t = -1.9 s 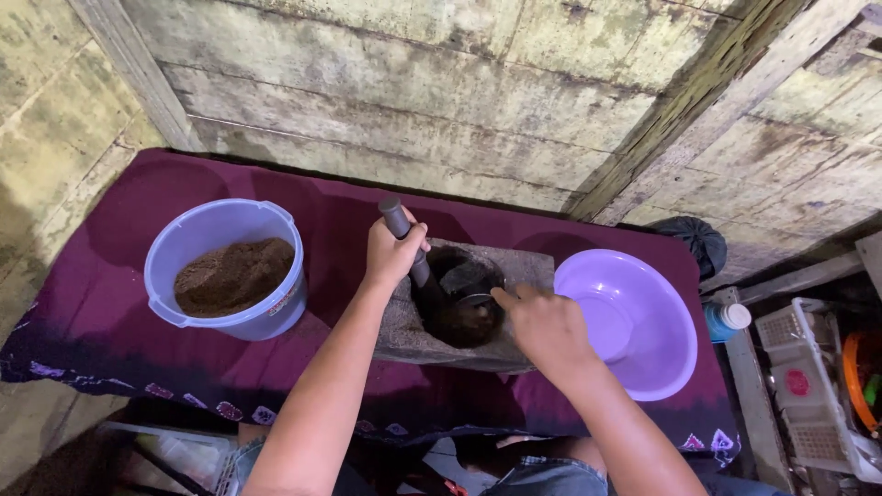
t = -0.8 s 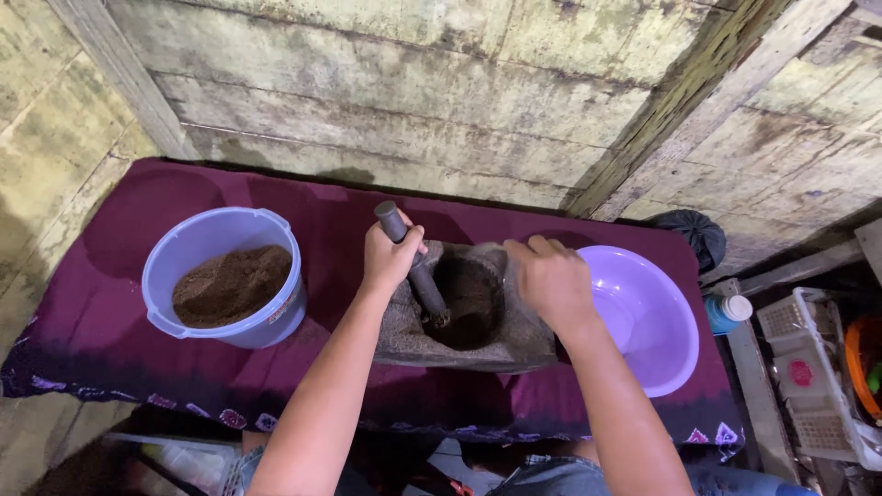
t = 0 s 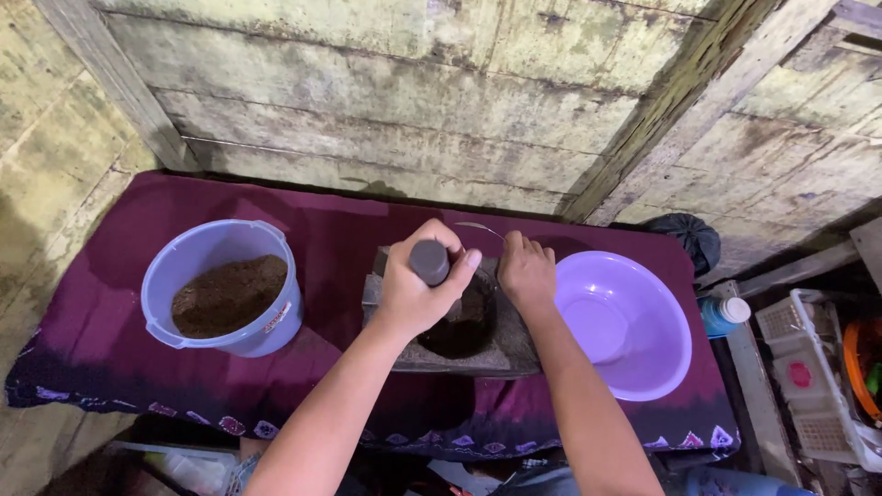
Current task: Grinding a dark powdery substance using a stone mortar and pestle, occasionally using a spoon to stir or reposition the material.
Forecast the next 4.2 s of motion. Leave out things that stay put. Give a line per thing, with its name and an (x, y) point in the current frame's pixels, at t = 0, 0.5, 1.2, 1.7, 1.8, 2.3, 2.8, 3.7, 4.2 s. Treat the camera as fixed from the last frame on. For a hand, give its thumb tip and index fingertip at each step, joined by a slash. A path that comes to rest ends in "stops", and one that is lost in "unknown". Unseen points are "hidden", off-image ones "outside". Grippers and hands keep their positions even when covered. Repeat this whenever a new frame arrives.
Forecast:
dark cylindrical pestle: (431, 273) (414, 316) (430, 319) (428, 329) (451, 325) (427, 310) (410, 322) (401, 340) (413, 332)
left hand: (475, 252)/(459, 263) (449, 288)/(433, 326) (458, 298)/(448, 323) (473, 308)/(443, 340) (482, 310)/(468, 332) (460, 284)/(442, 321) (433, 293)/(425, 324) (439, 324)/(418, 347) (460, 313)/(430, 345)

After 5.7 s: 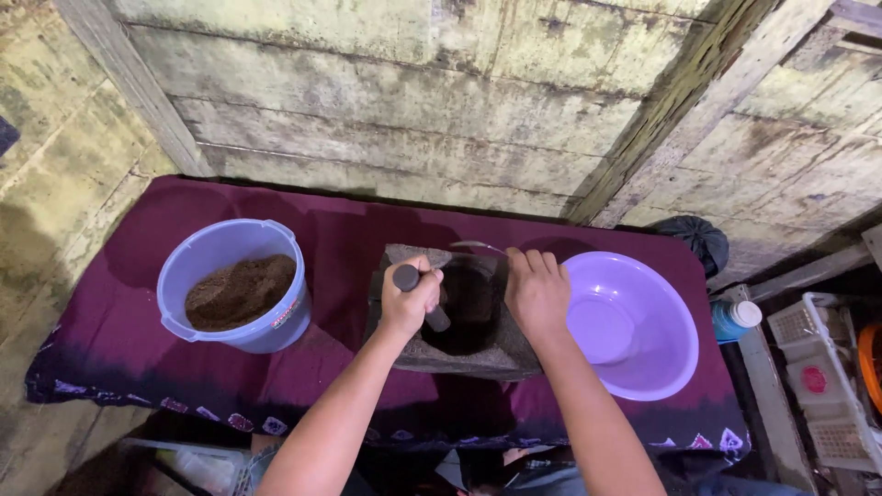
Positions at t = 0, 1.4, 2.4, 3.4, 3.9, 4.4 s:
metal spoon: (492, 248) (478, 292) (475, 276) (468, 275) (474, 314) (470, 303)
right hand: (514, 262)/(511, 256) (507, 315)/(486, 299) (506, 299)/(484, 281) (492, 294)/(477, 282) (503, 317)/(487, 318) (488, 313)/(488, 321)

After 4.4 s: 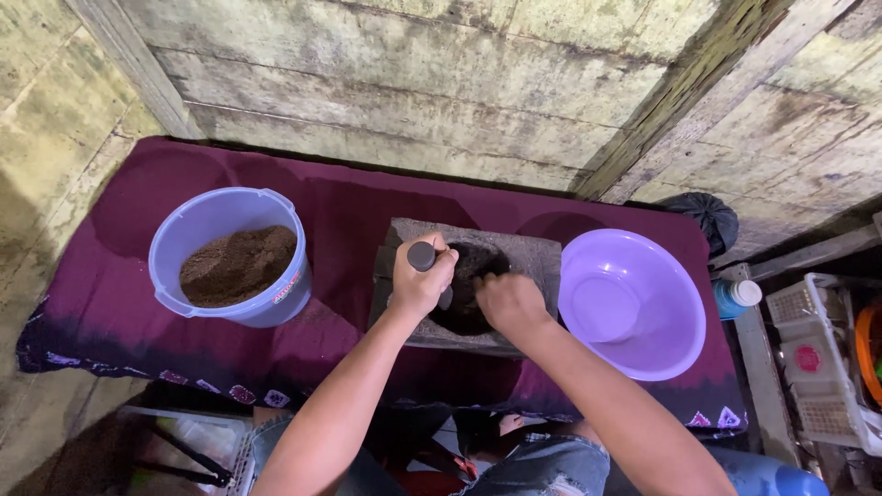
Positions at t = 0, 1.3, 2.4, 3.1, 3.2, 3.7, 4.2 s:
dark cylindrical pestle: (431, 274) (438, 270) (406, 232) stops
metal spoon: (477, 280) (496, 310) (485, 327) (484, 268) (493, 261) (511, 279) (504, 295)
left hand: (454, 252)/(443, 274) (456, 251)/(451, 264) (408, 173)/(410, 172) (411, 180)/(414, 176) (411, 180)/(414, 175) (416, 182)/(419, 178) (416, 185)/(420, 181)
right hand: (495, 290)/(495, 298) (516, 305)/(520, 316) (514, 302)/(521, 331) (494, 270)/(492, 273) (505, 263)/(507, 268) (542, 281)/(541, 293) (529, 282)/(529, 296)

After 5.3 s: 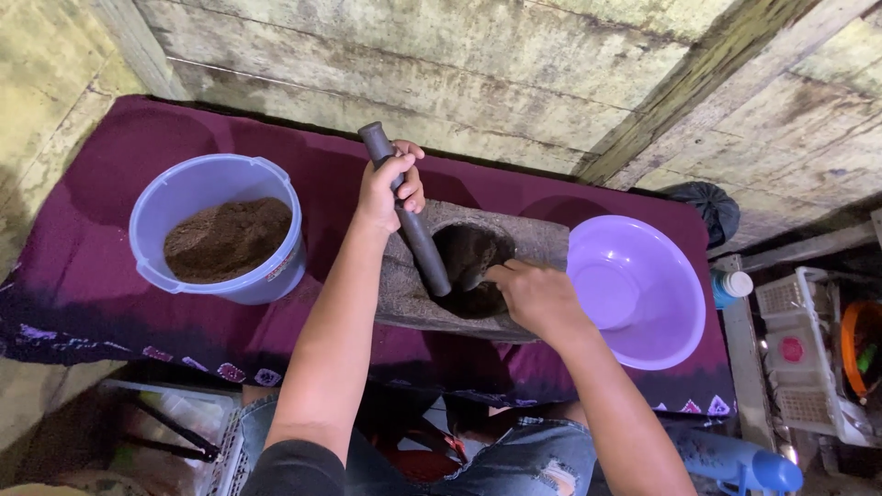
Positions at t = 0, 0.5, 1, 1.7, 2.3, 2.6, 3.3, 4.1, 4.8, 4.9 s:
metal spoon: (482, 278) (469, 296) (484, 247) (509, 268) (506, 258) (502, 240) (469, 226) (475, 222) (484, 241) (479, 243)
left hand: (412, 158)/(420, 154) (409, 158)/(419, 155) (408, 158)/(420, 155) (413, 161)/(422, 158) (414, 161)/(423, 159) (414, 161)/(423, 159) (419, 162)/(430, 161) (420, 161)/(430, 160) (431, 165)/(436, 162) (434, 166)/(440, 165)
right hand: (504, 279)/(494, 284) (488, 292)/(498, 306) (494, 253)/(490, 259) (537, 276)/(536, 283) (537, 274)/(519, 266) (534, 262)/(515, 245) (501, 232)/(482, 233) (505, 229)/(488, 227) (512, 259)/(494, 243) (507, 253)/(489, 241)

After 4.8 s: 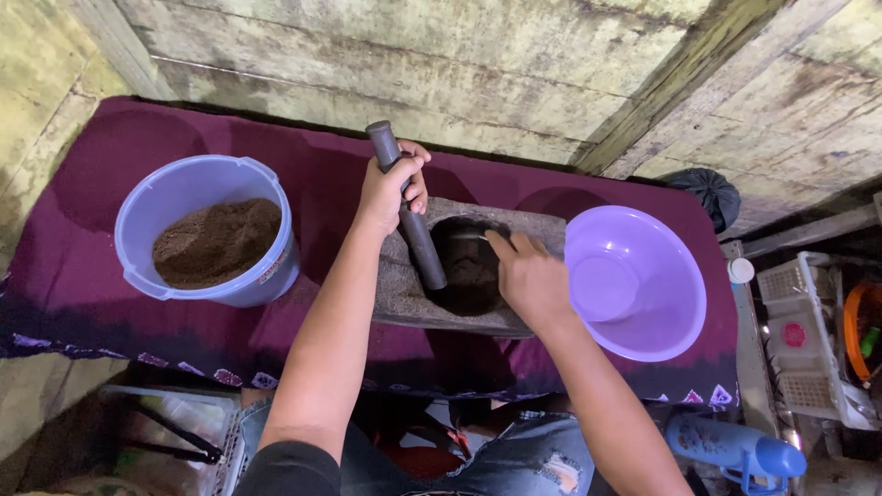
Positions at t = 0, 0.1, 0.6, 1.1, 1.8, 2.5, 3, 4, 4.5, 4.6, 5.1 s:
metal spoon: (480, 237) (475, 239) (473, 246) (494, 261) (489, 237) (471, 239) (500, 278) (490, 242) (467, 229) (469, 244) (500, 269)
right hand: (509, 254)/(490, 239) (504, 248)/(485, 237) (493, 256)/(478, 245) (511, 263)/(504, 270) (493, 234)/(509, 246) (484, 244)/(479, 244) (518, 270)/(518, 283) (517, 255)/(510, 269) (499, 231)/(480, 231) (481, 242)/(473, 242) (523, 262)/(524, 286)

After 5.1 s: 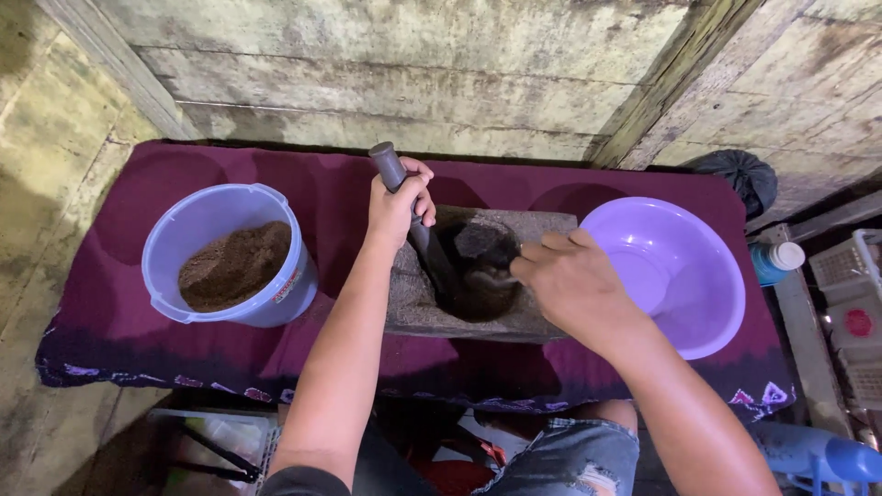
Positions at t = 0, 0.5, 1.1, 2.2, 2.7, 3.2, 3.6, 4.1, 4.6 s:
metal spoon: (507, 273) (480, 246) (497, 260) (507, 258) (495, 269) (493, 277) (493, 230) (490, 235) (504, 254)
right hand: (531, 264)/(534, 288) (498, 252)/(497, 263) (522, 255)/(525, 271) (537, 260)/(536, 273) (527, 272)/(519, 284) (521, 279)/(517, 293) (523, 247)/(507, 236) (528, 242)/(512, 247) (539, 252)/(527, 254)

